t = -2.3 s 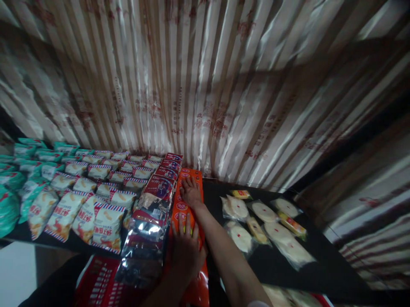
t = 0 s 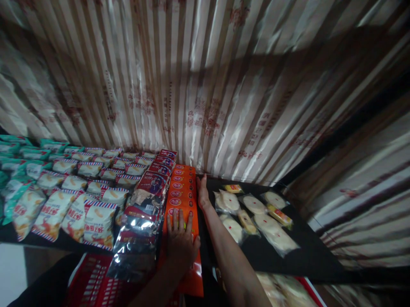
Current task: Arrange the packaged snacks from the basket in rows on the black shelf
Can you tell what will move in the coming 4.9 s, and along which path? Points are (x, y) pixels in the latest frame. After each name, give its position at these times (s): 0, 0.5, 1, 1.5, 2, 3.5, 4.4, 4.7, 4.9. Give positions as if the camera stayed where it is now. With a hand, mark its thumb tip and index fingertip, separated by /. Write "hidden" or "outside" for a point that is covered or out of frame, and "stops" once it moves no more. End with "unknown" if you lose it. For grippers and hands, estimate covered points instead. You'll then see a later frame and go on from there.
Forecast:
left hand: (192, 235)/(192, 213) (192, 235)/(191, 212) (193, 235)/(190, 213) (195, 236)/(190, 213) (192, 235)/(191, 215) outside outside outside outside

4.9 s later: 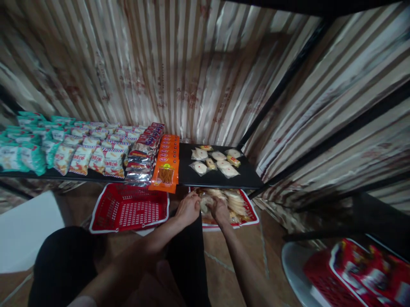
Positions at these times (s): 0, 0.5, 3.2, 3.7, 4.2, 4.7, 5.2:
red basket of rice crackers: (229, 208) (229, 208) (214, 207) (214, 209) stops
round white rice cracker packet: (207, 204) (204, 190) (234, 219) (228, 202) (220, 182) (205, 165) (195, 144)
left hand: (196, 203)/(203, 203) (198, 188)/(202, 189) (216, 228)/(216, 224) (217, 232)/(217, 228) (216, 185)/(211, 179) (201, 170)/(196, 164) (191, 149)/(188, 146)
right hand: (208, 202)/(211, 198) (210, 200)/(206, 195) (239, 215)/(236, 209) unknown

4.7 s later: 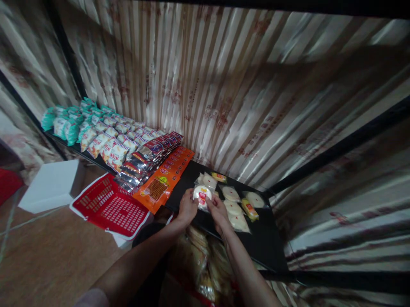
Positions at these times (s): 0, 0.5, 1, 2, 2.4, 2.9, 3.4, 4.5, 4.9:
round white rice cracker packet: (202, 197) (203, 168) (199, 160) stops
left hand: (196, 200)/(194, 190) (196, 171)/(196, 166) (198, 166)/(200, 163) (168, 171)/(171, 169) (166, 185)/(165, 178) (166, 187)/(164, 180) (167, 187)/(165, 179) (168, 193)/(167, 184) (168, 194)/(166, 183)
right hand: (205, 197)/(205, 195) (206, 170)/(208, 168) (203, 164)/(205, 160) (187, 186)/(184, 180) (180, 188)/(180, 180) (179, 188)/(178, 179) (179, 189)/(178, 180) stops

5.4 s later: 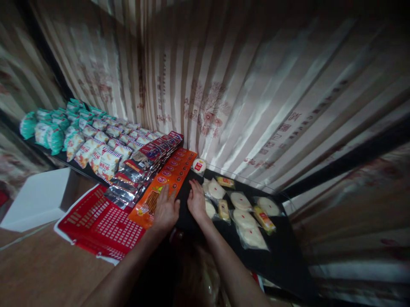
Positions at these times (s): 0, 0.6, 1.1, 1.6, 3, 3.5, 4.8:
round white rice cracker packet: (199, 165) (201, 162) (206, 157) stops
round white rice cracker packet: (216, 190) (216, 190) (216, 190) (215, 190) (207, 165) (203, 165) (203, 162)
left hand: (178, 201)/(177, 191) (200, 191)/(199, 184) (199, 197)/(201, 191) (204, 199)/(205, 191) (202, 179)/(199, 172) (200, 181)/(201, 173) (200, 181)/(203, 175)
right hand: (193, 192)/(189, 180) (200, 173)/(197, 165) (210, 175)/(208, 167) (214, 202)/(211, 187) (205, 168)/(204, 169) (201, 170)/(201, 171) (206, 167)/(212, 163)

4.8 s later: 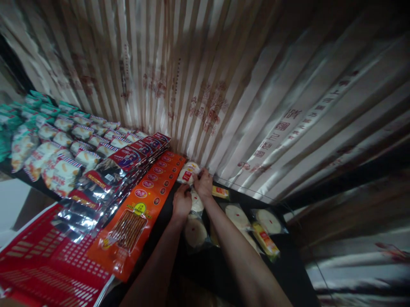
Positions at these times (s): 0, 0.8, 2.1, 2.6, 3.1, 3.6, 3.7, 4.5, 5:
round white rice cracker packet: (197, 200) (196, 206) (196, 192) (188, 184) (185, 178) stops
round white rice cracker packet: (195, 232) (195, 232) (195, 232) (195, 232) (195, 232) (195, 232) (195, 232) (192, 225) (198, 217)
left hand: (187, 193)/(191, 185) (189, 195)/(192, 191) (190, 191)/(187, 183) (183, 188)/(179, 181) (184, 194)/(185, 184) (183, 196)/(188, 185) (184, 196)/(189, 185) (184, 211)/(187, 207) (189, 200)/(190, 206)
right hand: (195, 174)/(202, 169) (190, 212)/(195, 196) (197, 188)/(197, 183) (193, 184)/(194, 182) (188, 181)/(192, 177) (190, 180)/(196, 175) (190, 180)/(196, 174) (190, 256)/(187, 226) (205, 220)/(199, 212)

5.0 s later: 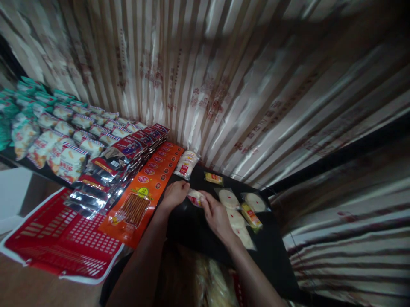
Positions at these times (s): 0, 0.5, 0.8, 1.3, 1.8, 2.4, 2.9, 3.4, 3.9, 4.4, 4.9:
round white rice cracker packet: (196, 198) (193, 183) (188, 178) (184, 171) stops
round white rice cracker packet: (229, 199) (229, 199) (229, 199) (229, 199) (229, 199) (227, 199) (223, 194) (202, 196) (184, 188) (182, 181) (185, 179)
left hand: (188, 184)/(189, 190) (183, 178)/(184, 180) (179, 178)/(175, 173) (182, 184)/(185, 177) (181, 184)/(184, 177) (191, 186)/(194, 181) (207, 192)/(209, 189) (197, 187)/(196, 179) (178, 179)/(173, 169) (180, 182)/(181, 179) (181, 182)/(183, 180)
right hand: (202, 200)/(197, 194) (203, 179)/(203, 179) (194, 179)/(194, 177) (188, 173)/(190, 170) (208, 185)/(210, 177) (224, 205)/(226, 196) (224, 198)/(221, 191) (211, 193)/(206, 192) (186, 186)/(186, 186) (186, 184)/(186, 185) (189, 184)/(192, 180)

